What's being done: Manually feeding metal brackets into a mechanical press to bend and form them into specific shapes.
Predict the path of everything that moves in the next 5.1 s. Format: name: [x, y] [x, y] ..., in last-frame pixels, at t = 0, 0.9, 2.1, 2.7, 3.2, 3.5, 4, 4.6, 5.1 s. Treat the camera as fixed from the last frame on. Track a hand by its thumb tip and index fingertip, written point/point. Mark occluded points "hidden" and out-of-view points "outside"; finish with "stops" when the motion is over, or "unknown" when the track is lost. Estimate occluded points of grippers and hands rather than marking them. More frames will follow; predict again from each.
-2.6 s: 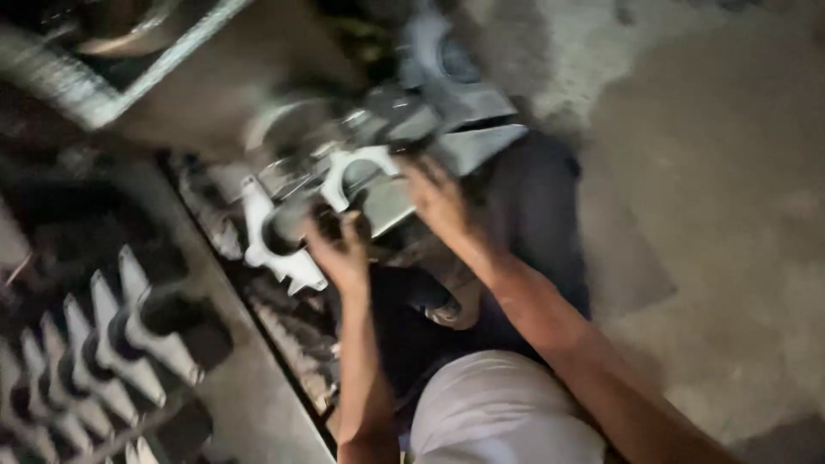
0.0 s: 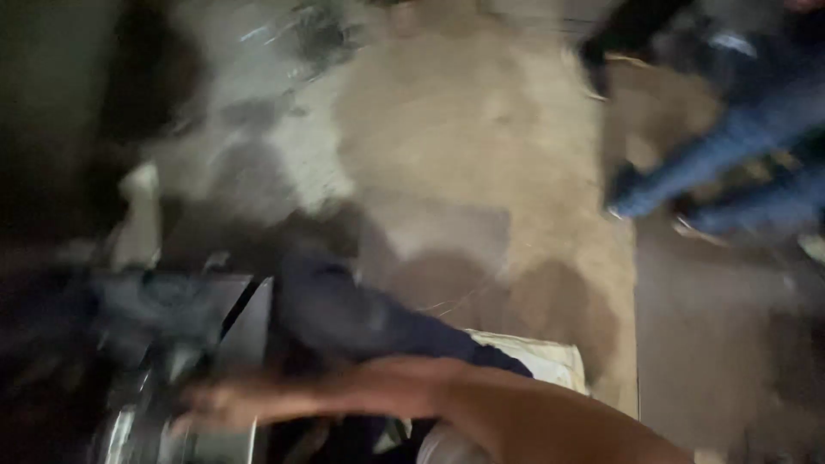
flat metal bracket: outside outside outside outside outside outside [145, 453] [155, 416] [84, 456]
left hand: [183, 427]/[157, 444] outside outside outside outside outside [176, 462]/[165, 451] [202, 437]/[190, 432] [176, 446]/[144, 434]
right hand: [187, 424]/[179, 399] [237, 249]/[213, 271] outside [158, 457]/[184, 462] outside [159, 423]/[164, 417] [190, 433]/[169, 444] [195, 413]/[166, 426] [140, 427]/[115, 410]

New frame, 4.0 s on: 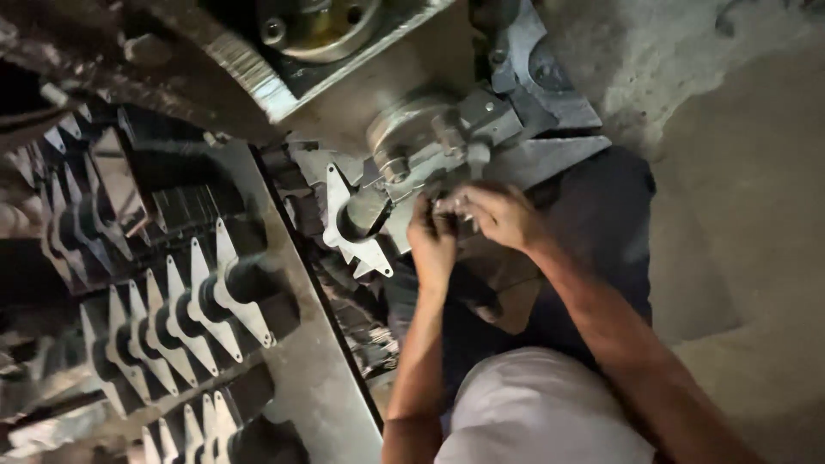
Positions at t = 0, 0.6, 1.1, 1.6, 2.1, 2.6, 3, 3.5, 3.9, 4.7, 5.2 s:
flat metal bracket: [459, 184] [471, 165] [456, 149] [431, 159] [436, 156] [445, 134] hidden hidden hidden hidden hidden
flat metal bracket: [336, 235] [336, 235] [336, 235] [336, 235] [336, 235] [336, 235] [342, 232] [388, 189] [383, 191] [391, 207] [441, 166]
left hand: [441, 204]/[440, 190] [459, 207]/[455, 195] [457, 197]/[461, 169] [426, 204]/[395, 191] [424, 194]/[408, 200] [343, 212]/[330, 207] [334, 225]/[326, 227] [386, 195]/[400, 205] [415, 223]/[419, 218] [392, 192]/[392, 192] [433, 203]/[430, 207]
right hand: [472, 200]/[457, 192] [475, 189]/[457, 176] [474, 166]/[484, 138] [472, 175]/[470, 153] [481, 158]/[477, 145] [466, 144]/[469, 132] [537, 101]/[531, 124] [429, 194]/[433, 212] [424, 192]/[427, 214] [468, 176]/[437, 165] [451, 180]/[436, 178]

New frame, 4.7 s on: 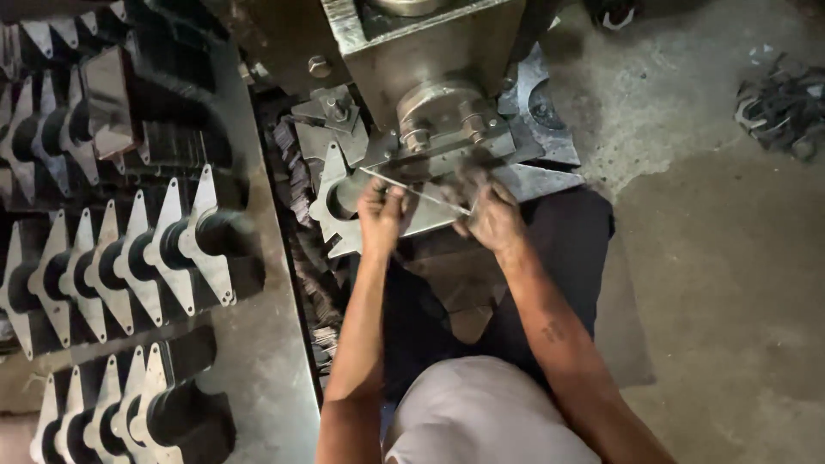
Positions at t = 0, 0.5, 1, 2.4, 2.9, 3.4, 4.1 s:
flat metal bracket: [415, 191] [472, 165] [458, 169] [422, 147] [442, 148] [630, 88] [630, 88]
flat metal bracket: [321, 206] [321, 206] [321, 206] [321, 206] [321, 206] [354, 202] [375, 178]
left hand: [407, 183]/[407, 184] [441, 205]/[437, 208] [442, 207]/[438, 193] [413, 181]/[400, 178] [350, 194]/[337, 173] [364, 198]/[353, 206] [412, 212]/[410, 208]
right hand: [488, 184]/[462, 167] [467, 186]/[454, 180] [454, 179]/[447, 178] [483, 159]/[476, 143] [472, 155]/[481, 143] [535, 159]/[525, 176] [435, 188]/[432, 207]

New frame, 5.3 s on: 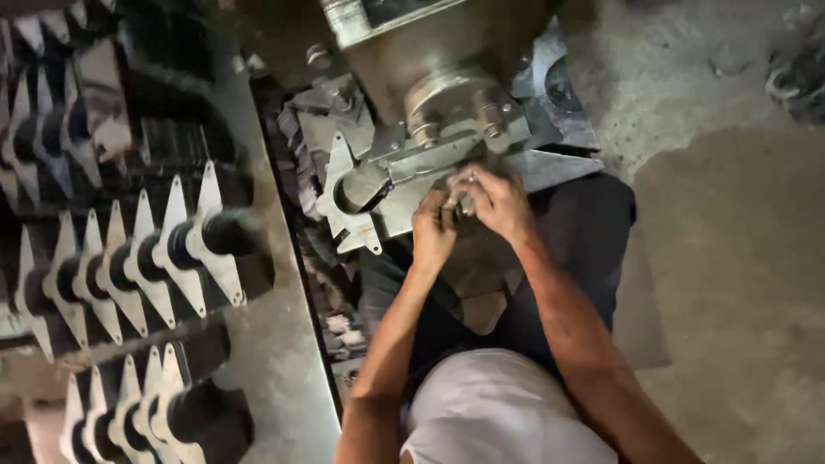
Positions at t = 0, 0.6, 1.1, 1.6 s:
flat metal bracket: [464, 180] [523, 151] [496, 162] [450, 157]
left hand: [450, 203]/[454, 195] [459, 205]/[463, 194] [460, 178]/[457, 149] [425, 185]/[416, 183]
right hand: [466, 185]/[464, 181] [464, 176]/[489, 131] [486, 173]/[500, 144] [498, 160]/[493, 140]

